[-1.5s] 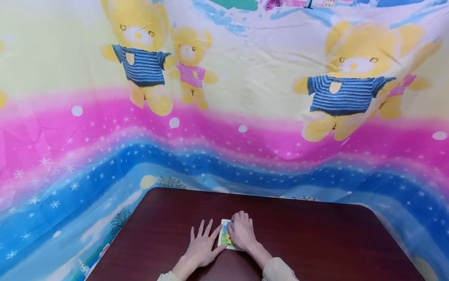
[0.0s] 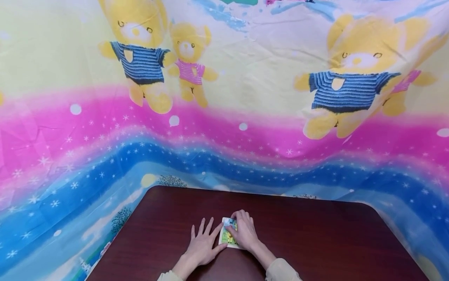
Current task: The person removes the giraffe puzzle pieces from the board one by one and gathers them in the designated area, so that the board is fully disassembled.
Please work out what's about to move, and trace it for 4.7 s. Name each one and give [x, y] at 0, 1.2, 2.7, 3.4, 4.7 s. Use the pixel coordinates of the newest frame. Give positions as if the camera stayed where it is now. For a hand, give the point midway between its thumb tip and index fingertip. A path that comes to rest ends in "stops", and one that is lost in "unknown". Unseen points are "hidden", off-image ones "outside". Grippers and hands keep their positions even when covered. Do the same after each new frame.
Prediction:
blue and white sky puzzle piece: [228, 222] [228, 223] [259, 210] [273, 213] [274, 213]
right hand: [230, 224] [231, 225] [261, 213] [276, 216] [273, 214]

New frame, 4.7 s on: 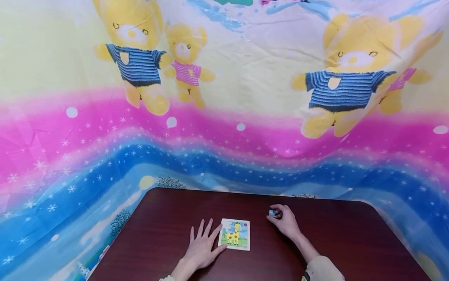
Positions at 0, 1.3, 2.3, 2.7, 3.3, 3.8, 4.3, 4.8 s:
right hand: [272, 214] [235, 226] [232, 229] [232, 229] [232, 227] stops

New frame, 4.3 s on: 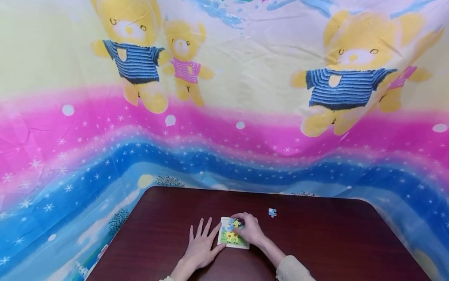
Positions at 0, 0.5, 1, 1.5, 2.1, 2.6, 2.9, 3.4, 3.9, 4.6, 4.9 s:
yellow giraffe head puzzle piece: [236, 223] [235, 224] [235, 224] [233, 224] [232, 223] [232, 223] [232, 222] [250, 214] [282, 208] [295, 214] [295, 214]
right hand: [233, 225] [235, 224] [238, 221] [236, 226] [235, 226] [235, 225] [234, 224] [254, 215] [286, 209] [301, 215] [300, 214]

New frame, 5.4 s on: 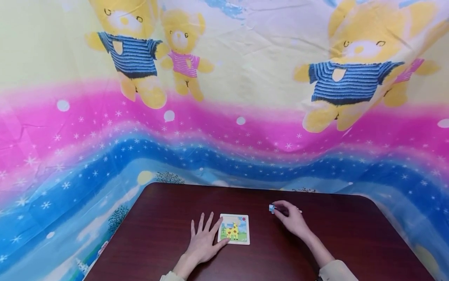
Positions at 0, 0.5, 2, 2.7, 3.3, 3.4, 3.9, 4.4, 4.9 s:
right hand: [277, 208] [253, 218] [238, 226] [239, 225] [240, 224] [240, 223] [241, 221] stops

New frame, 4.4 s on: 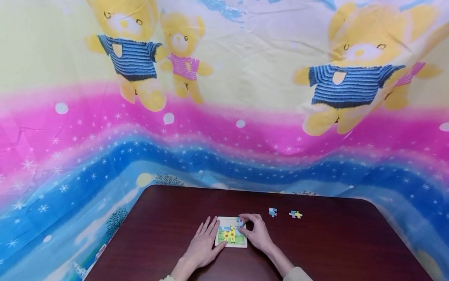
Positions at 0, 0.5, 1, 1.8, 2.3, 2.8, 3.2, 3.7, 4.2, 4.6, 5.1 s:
blue puzzle piece with red mark: [240, 223] [239, 222] [252, 214] [306, 211] [324, 216] stops
right hand: [241, 224] [242, 222] [256, 213] [312, 210] [330, 215] [329, 215] [324, 213] [269, 218] [234, 226] [228, 230] [228, 234]

